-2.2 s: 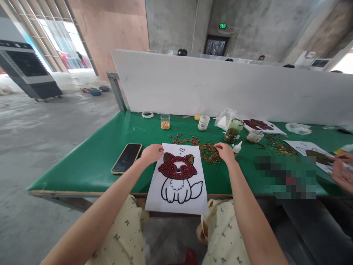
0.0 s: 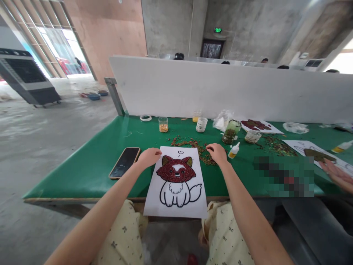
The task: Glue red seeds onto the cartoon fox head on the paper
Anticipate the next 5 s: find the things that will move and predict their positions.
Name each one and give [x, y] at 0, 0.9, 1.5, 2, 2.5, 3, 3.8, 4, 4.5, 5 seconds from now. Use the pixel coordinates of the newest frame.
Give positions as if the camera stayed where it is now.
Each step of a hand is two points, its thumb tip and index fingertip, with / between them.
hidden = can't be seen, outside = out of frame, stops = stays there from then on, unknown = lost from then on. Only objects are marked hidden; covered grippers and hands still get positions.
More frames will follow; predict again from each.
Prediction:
red seed: hidden hidden hidden [177, 139] [179, 143] [178, 163] [172, 166] stops
left hand: [158, 155]/[161, 155] [156, 162]/[161, 160] [156, 164]/[162, 160] [155, 166]/[162, 160] [153, 167]/[162, 161] [153, 169]/[161, 163] stops
right hand: [208, 149]/[205, 149] [186, 139]/[184, 140] [178, 139]/[177, 140] [177, 140]/[177, 142] [180, 143]/[179, 146] [180, 163]/[180, 165] [174, 165]/[173, 168] stops

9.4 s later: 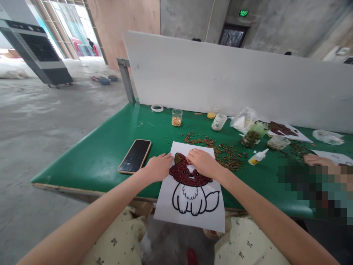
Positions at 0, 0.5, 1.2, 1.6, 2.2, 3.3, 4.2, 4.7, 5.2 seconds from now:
red seed: hidden hidden hidden hidden hidden hidden [189, 135] [188, 137] [187, 160]
right hand: [193, 162]/[190, 164] [189, 159]/[190, 160] [200, 157]/[196, 159] [190, 166]/[186, 168] [192, 163]/[188, 167] [198, 154]/[196, 155] [190, 135]/[190, 137] [189, 137]/[189, 138] [190, 161]/[190, 163]

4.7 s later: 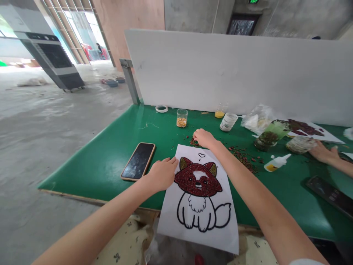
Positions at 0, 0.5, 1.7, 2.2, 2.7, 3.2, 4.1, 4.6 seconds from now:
red seed: [194, 138] [194, 166] [194, 170] stops
right hand: [195, 139]/[195, 140] [196, 166]/[196, 169] [195, 170]/[197, 173] [198, 170]/[196, 173] [197, 170]/[195, 172] [196, 169]/[196, 172] [196, 169]/[196, 172] [193, 170]/[194, 172]

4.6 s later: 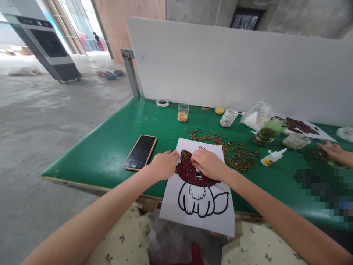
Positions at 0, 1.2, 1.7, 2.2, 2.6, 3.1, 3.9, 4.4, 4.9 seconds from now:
right hand: [194, 162]/[195, 164] [213, 136]/[212, 139] [221, 131]/[222, 133] [228, 134]/[227, 135] [234, 138]/[232, 139] [231, 140]/[233, 143] [232, 143]/[238, 148] [225, 139]/[227, 143] [231, 145]/[241, 151]

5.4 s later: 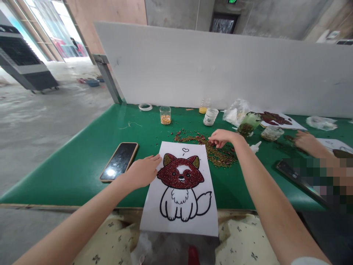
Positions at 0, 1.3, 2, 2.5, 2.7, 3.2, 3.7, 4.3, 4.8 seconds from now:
red seed: hidden hidden hidden hidden hidden hidden [185, 135] [180, 163] [182, 155]
right hand: [206, 140]/[212, 144] [211, 133]/[207, 134] [200, 143]/[196, 142] [187, 133]/[187, 134] [185, 133]/[186, 134] [185, 133]/[185, 135] [185, 132]/[185, 134] [181, 164]/[182, 166] [182, 155]/[183, 159]

